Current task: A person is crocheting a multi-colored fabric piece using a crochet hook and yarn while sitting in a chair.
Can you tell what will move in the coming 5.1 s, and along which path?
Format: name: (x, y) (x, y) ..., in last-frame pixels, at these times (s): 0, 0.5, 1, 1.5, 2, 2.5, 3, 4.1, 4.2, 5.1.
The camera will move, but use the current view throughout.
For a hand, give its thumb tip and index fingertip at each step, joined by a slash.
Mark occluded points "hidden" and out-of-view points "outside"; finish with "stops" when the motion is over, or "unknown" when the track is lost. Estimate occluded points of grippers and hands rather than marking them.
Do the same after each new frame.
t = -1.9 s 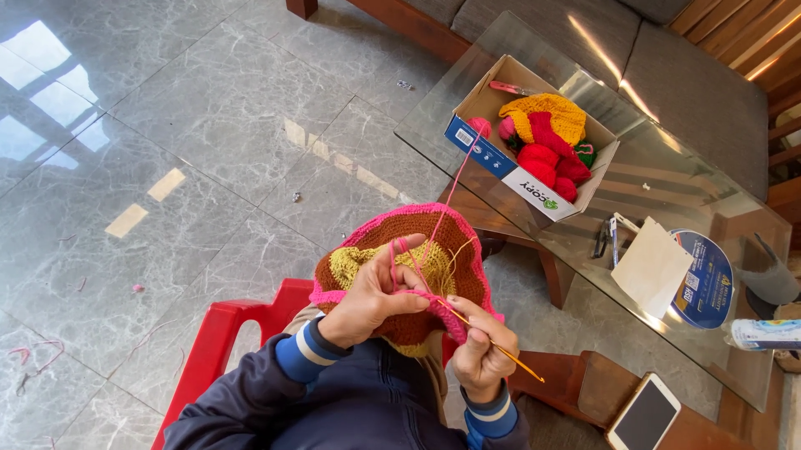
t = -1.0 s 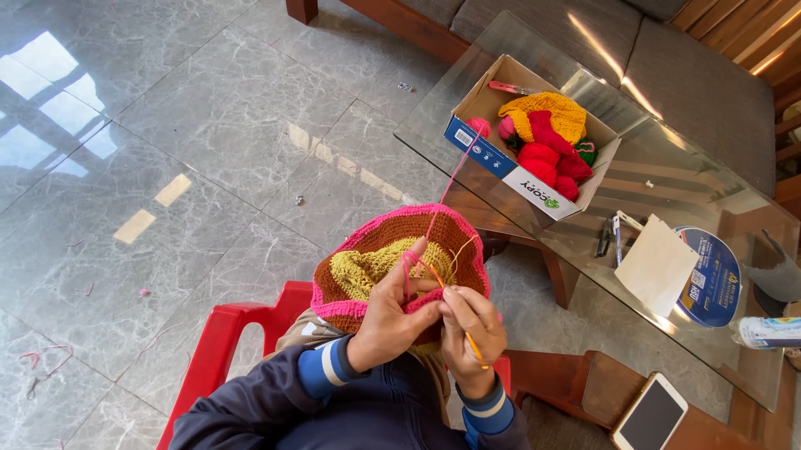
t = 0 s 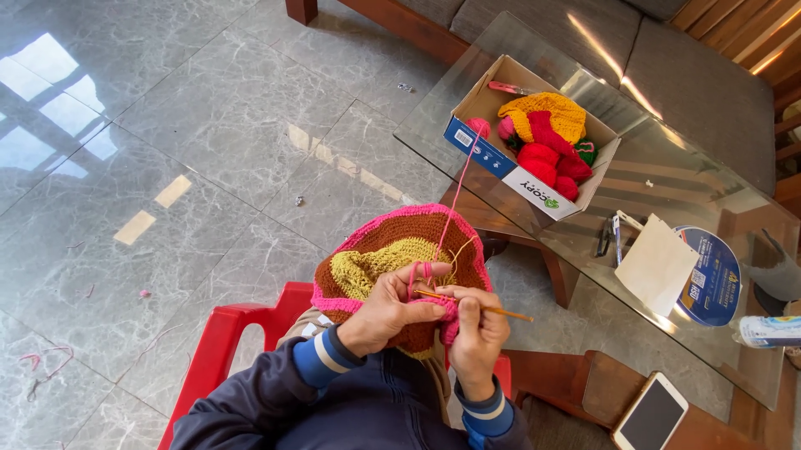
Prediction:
brown, yellow and pink crocheted piece: (400, 273) (416, 291) (397, 288) (386, 278) (388, 280) (388, 279) (389, 279) (389, 279) (389, 281) (397, 276)
orange crochet hook: (476, 305) (500, 361) (495, 321) (471, 331) (487, 346) (495, 342) (493, 332) (480, 309) (485, 305) (571, 325)
left hand: (443, 311)/(450, 268) (433, 318)/(450, 257) (412, 256)/(403, 206) (451, 301)/(417, 225) (434, 307)/(440, 238) (427, 311)/(450, 259) (431, 314)/(449, 264) (452, 319)/(459, 256) (439, 311)/(453, 274) (486, 329)/(477, 226)
right hand: (468, 297)/(455, 295) (507, 354)/(490, 363) (493, 317)/(478, 311) (457, 316)/(453, 304) (473, 334)/(469, 316) (486, 335)/(479, 321) (485, 326)/(477, 313) (474, 302)/(460, 298) (483, 300)/(471, 300) (557, 313)/(538, 309)

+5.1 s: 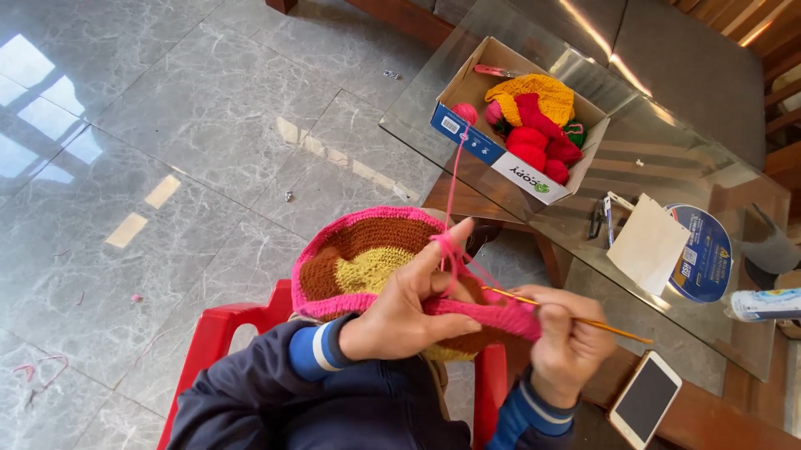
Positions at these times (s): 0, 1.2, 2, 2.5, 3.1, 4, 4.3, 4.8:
orange crochet hook: (566, 315) (492, 281) (488, 319) (459, 307) (493, 311) (486, 328) (491, 324) (472, 308)
left hand: (480, 324)/(466, 220) (425, 292)/(420, 238) (419, 283)/(415, 255) (437, 292)/(409, 224) (420, 292)/(423, 245) (416, 293)/(429, 254) (426, 304)/(435, 262) (436, 300)/(436, 256)
right hand: (551, 303)/(532, 300) (495, 276)/(480, 280) (476, 314)/(470, 302) (445, 295)/(441, 287) (487, 306)/(477, 299) (474, 320)/(470, 305) (484, 318)/(475, 307) (465, 302)/(454, 295)

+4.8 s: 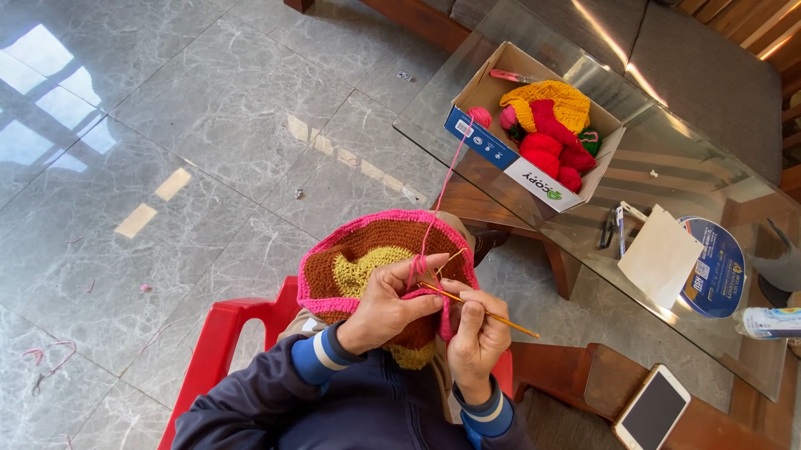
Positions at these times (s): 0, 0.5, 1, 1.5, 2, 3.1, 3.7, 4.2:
orange crochet hook: (481, 310) (489, 296) (465, 312) (495, 295) (478, 331) (494, 305) (497, 326) (487, 318)
left hand: (445, 300)/(446, 256) (394, 282)/(372, 304) (437, 307)/(420, 228) (427, 300)/(434, 249) (426, 291)/(430, 253) (446, 338)/(425, 221) (433, 303)/(421, 223) (448, 309)/(442, 244)
right hand: (475, 303)/(463, 296) (487, 289)/(474, 302) (450, 300)/(452, 289) (491, 292)/(478, 294) (458, 318)/(456, 306) (496, 301)/(480, 298) (488, 320)/(480, 303) (477, 316)/(460, 300)

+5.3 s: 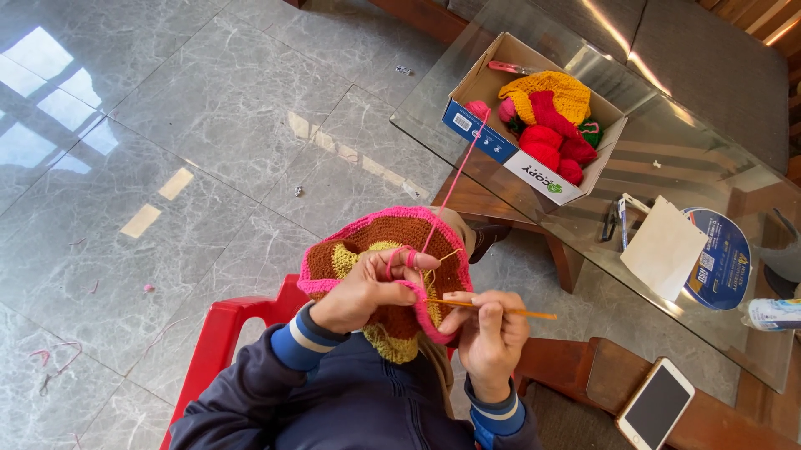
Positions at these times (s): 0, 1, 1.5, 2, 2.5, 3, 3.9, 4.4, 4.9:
brown, yellow and pink crocheted piece: (388, 273) (394, 230) (392, 264) (391, 270) (399, 273) (397, 277) (392, 271) stops
orange crochet hook: (493, 307) (394, 161) (495, 305) (476, 285) (486, 285) (488, 294) (479, 276) (485, 280) (470, 313)
left hand: (419, 294)/(436, 265) (315, 202)/(311, 201) (463, 308)/(451, 321) (445, 281)/(448, 251) (413, 272)/(389, 279) (413, 250)/(421, 222) (424, 291)/(425, 230) (422, 289)/(425, 235) (423, 278)/(419, 236)
right hand: (492, 305)/(476, 302) (485, 204)/(475, 199) (475, 323)/(466, 286) (462, 282)/(456, 277) (475, 279)/(467, 279) (476, 291)/(468, 286) (488, 270)/(476, 269) (483, 276)/(473, 277) (442, 291)/(440, 280)

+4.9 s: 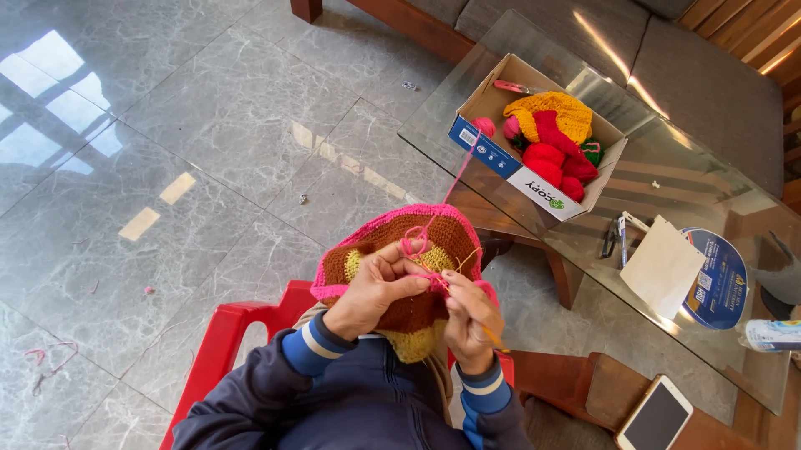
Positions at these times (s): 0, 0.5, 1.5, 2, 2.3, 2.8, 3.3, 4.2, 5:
orange crochet hook: (476, 320) (470, 291) (494, 308) (487, 306) (468, 325) (499, 324) (480, 320) (492, 328) (497, 308)
left hand: (429, 284)/(426, 243) (444, 299)/(439, 276) (426, 282)/(399, 204) (410, 299)/(426, 221) (446, 293)/(399, 216) (430, 302)/(423, 221) (447, 305)/(434, 236) (414, 303)/(441, 250) (432, 296)/(434, 243)
right hand: (449, 297)/(446, 287) (466, 285)/(459, 286) (486, 301)/(479, 296) (483, 303)/(469, 301) (450, 305)/(453, 294) (489, 315)/(472, 315) (463, 309)/(460, 300) (485, 321)/(474, 316) (496, 303)/(485, 306)

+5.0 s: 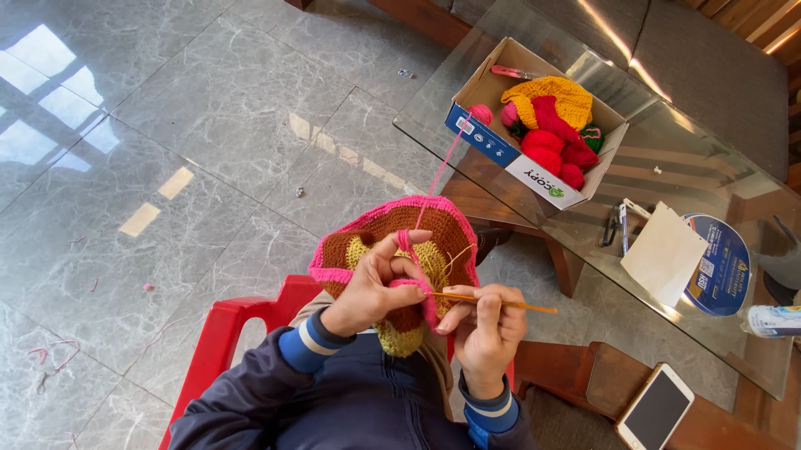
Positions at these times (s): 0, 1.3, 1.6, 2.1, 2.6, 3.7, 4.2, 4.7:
orange crochet hook: (493, 301) (468, 286) (477, 288) (498, 322) (495, 316) (488, 286) stops
left hand: (427, 291)/(429, 237) (442, 296)/(439, 239) (442, 295)/(422, 218) (340, 214)/(341, 219) (432, 309)/(474, 286) (412, 291)/(413, 210) (437, 315)/(420, 215) (433, 299)/(429, 229)
right hand: (492, 296)/(481, 299) (469, 281)/(459, 282) (472, 282)/(461, 282) (500, 321)/(486, 323) (497, 314)/(482, 320) (490, 275)/(478, 280) (491, 281)/(476, 282) (485, 290)/(475, 280)

